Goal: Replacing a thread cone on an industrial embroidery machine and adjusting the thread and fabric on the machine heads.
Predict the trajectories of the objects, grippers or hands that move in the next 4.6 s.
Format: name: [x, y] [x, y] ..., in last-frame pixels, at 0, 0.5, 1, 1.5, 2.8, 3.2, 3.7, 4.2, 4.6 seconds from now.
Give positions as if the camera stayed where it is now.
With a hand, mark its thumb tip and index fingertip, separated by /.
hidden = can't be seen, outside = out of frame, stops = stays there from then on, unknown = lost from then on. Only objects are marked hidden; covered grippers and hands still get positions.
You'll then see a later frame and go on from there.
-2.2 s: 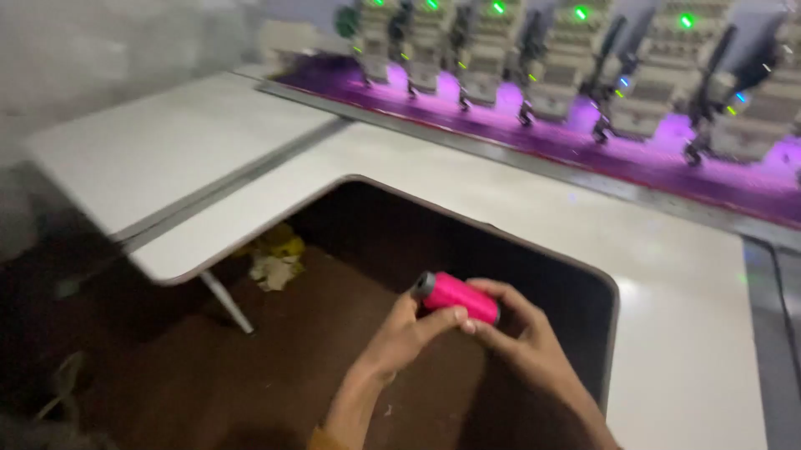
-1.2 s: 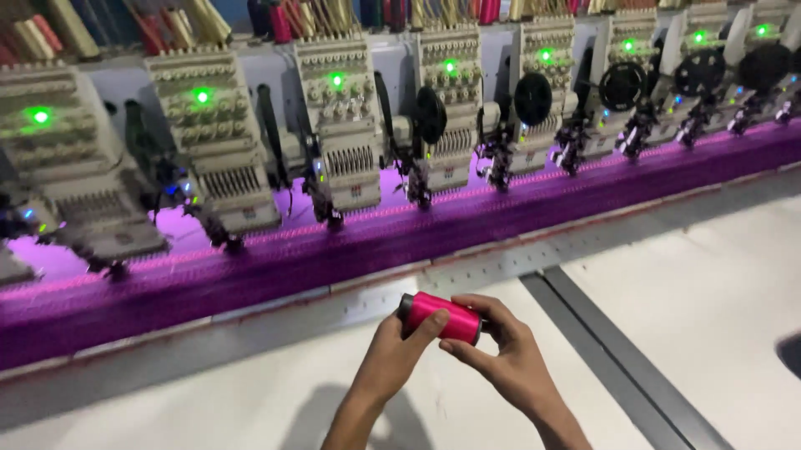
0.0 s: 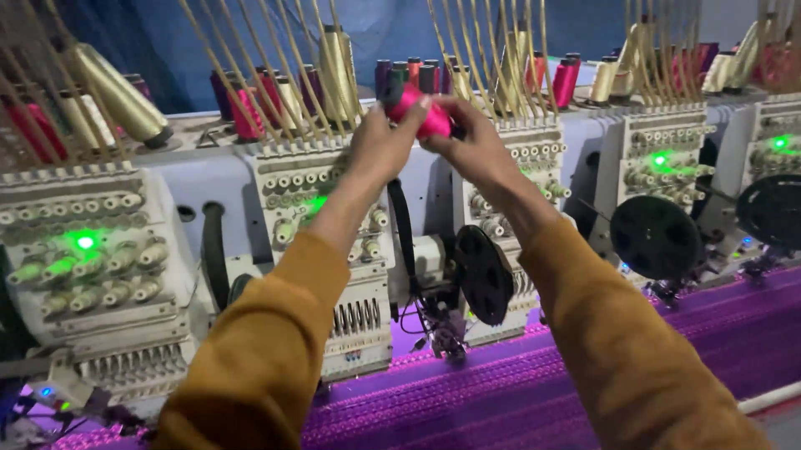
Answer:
full pink thread cone: [417, 110] [395, 75] [395, 75] [389, 70] [423, 97] stops
nearly empty dark thread cone: [429, 79] [429, 79] [429, 79] [436, 43] [446, 140] [442, 229] [524, 240] [408, 92] [408, 81]
left hand: [437, 109]/[414, 118] [407, 86]/[381, 69] [401, 94]/[383, 77] [403, 79]/[378, 75] [398, 127]/[416, 130] [409, 204]/[427, 205] [363, 138]/[379, 146] [393, 133]/[397, 135] [408, 106]/[417, 121]
right hand: [421, 150]/[430, 104] [399, 116]/[412, 109] [400, 93]/[410, 90] [423, 67]/[420, 55] [433, 133]/[459, 106] [447, 237]/[457, 221] [541, 257]/[538, 238] [414, 89]/[429, 69] [401, 85]/[427, 73]

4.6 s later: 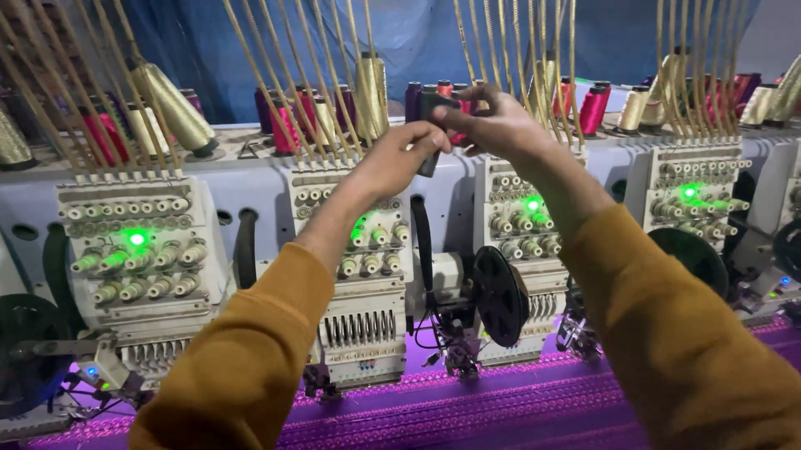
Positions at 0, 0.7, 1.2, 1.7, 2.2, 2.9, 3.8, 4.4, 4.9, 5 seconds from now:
nearly empty dark thread cone: [443, 109] [561, 159] [588, 263] [616, 289] [596, 404] outside outside outside outside outside
left hand: [442, 135]/[449, 148] [422, 171]/[433, 169] [392, 202]/[397, 194] [393, 205]/[392, 206] [404, 276]/[432, 279] [323, 287]/[356, 286] [472, 351]/[456, 387] outside outside outside
right hand: [436, 115]/[461, 102] [580, 131]/[578, 134] [564, 277]/[575, 260] [601, 312]/[603, 291] [540, 378]/[549, 386] outside/[607, 448] [433, 435]/[439, 431] outside outside outside

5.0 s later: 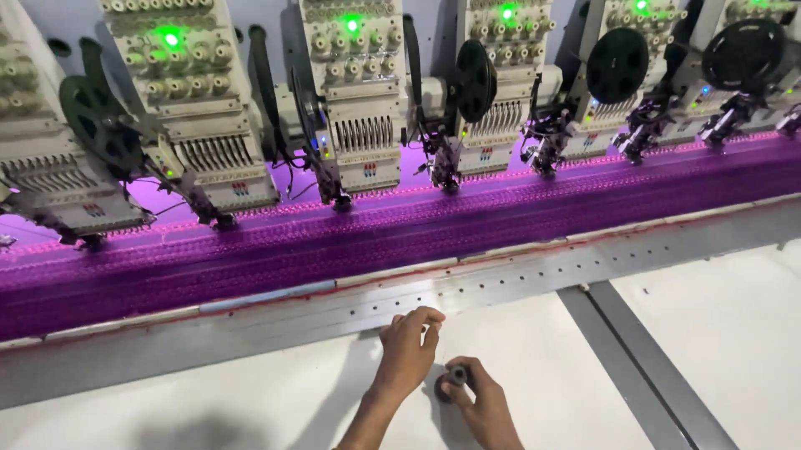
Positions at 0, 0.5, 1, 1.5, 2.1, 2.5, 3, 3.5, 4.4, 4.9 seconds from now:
nearly empty dark thread cone: [452, 381] [453, 361] hidden hidden hidden hidden hidden hidden hidden hidden
left hand: [431, 330]/[443, 322] [458, 249]/[465, 250] [474, 199]/[475, 197] [470, 189]/[471, 187] [477, 186]/[482, 190] [473, 207]/[480, 214] [483, 192]/[489, 198] [478, 197]/[485, 199] [478, 194]/[488, 199] [498, 216]/[499, 223]
right hand: [446, 384]/[450, 369] [485, 256]/[484, 264] [483, 191]/[481, 191] [476, 178]/[475, 179] [488, 198]/[483, 201] [489, 185]/[484, 192] [484, 176]/[482, 187] [487, 202]/[487, 215] [494, 197]/[486, 208] [489, 186]/[480, 193]

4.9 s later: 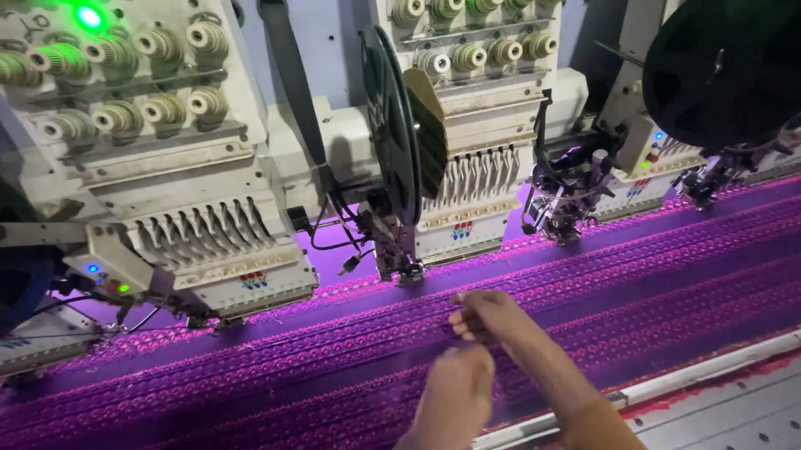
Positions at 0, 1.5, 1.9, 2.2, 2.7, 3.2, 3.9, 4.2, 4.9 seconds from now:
loose pink thread strand: hidden hidden [458, 309] [461, 332] [461, 347] [461, 362] [444, 376] [429, 384] [326, 360]
left hand: [481, 366]/[483, 383] [436, 313]/[453, 302] [447, 326]/[458, 327] [445, 370]/[460, 375] [437, 324]/[450, 327] [485, 408]/[497, 418] [431, 411]/[434, 426] [421, 419]/[427, 434] [289, 336]/[293, 361]
right hand: [461, 295]/[449, 303] [472, 374]/[457, 378] [464, 291]/[451, 266] [450, 277]/[446, 285] [457, 357]/[458, 369] [463, 298]/[450, 310] [443, 254]/[436, 258] [437, 284]/[429, 289] [345, 347]/[330, 366]

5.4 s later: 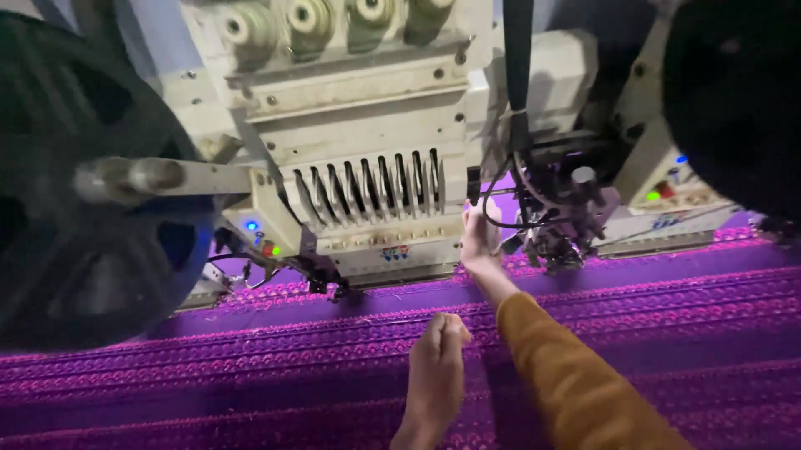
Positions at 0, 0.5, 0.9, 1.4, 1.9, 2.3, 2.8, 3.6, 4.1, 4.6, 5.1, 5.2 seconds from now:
loose pink thread strand: [464, 335] [462, 316] [490, 328] [540, 350] outside outside outside hidden hidden hidden hidden hidden
left hand: [448, 322]/[465, 342] [450, 310]/[466, 324] [503, 329]/[534, 283] [536, 345]/[552, 365] outside outside outside unknown
right hand: [473, 208]/[472, 226] [479, 237]/[476, 244] [534, 324]/[522, 316] [589, 336]/[479, 342] outside outside outside unknown

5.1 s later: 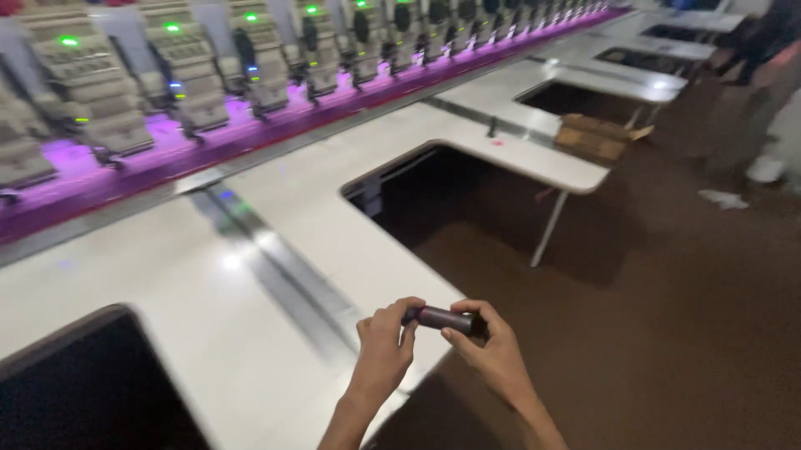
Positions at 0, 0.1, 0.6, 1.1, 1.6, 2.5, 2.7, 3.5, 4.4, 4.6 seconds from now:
nearly empty dark thread cone: [443, 320] [481, 304] [551, 232] [522, 167] [482, 152] [466, 150] [467, 149] [601, 119] [719, 91] [724, 86]
empty black thread cone: [492, 126] [492, 126] [492, 126] [492, 126] [492, 126] [489, 145] [485, 154] [614, 108] [734, 84] [740, 77]
left hand: [412, 326]/[426, 308] [452, 314]/[463, 292] [543, 245]/[545, 231] [516, 179]/[518, 167] [486, 157]/[484, 148] [471, 152]/[466, 146] [472, 151]/[468, 147] [598, 125]/[607, 111] [724, 93]/[719, 95] [727, 89]/[728, 86]
right hand: [446, 332]/[451, 313] [483, 314]/[489, 296] [547, 236]/[551, 223] [520, 169]/[521, 160] [501, 160]/[499, 165] [485, 151]/[484, 146] [481, 166]/[477, 159] [602, 125]/[599, 115] [722, 105]/[727, 93] [727, 98]/[733, 85]

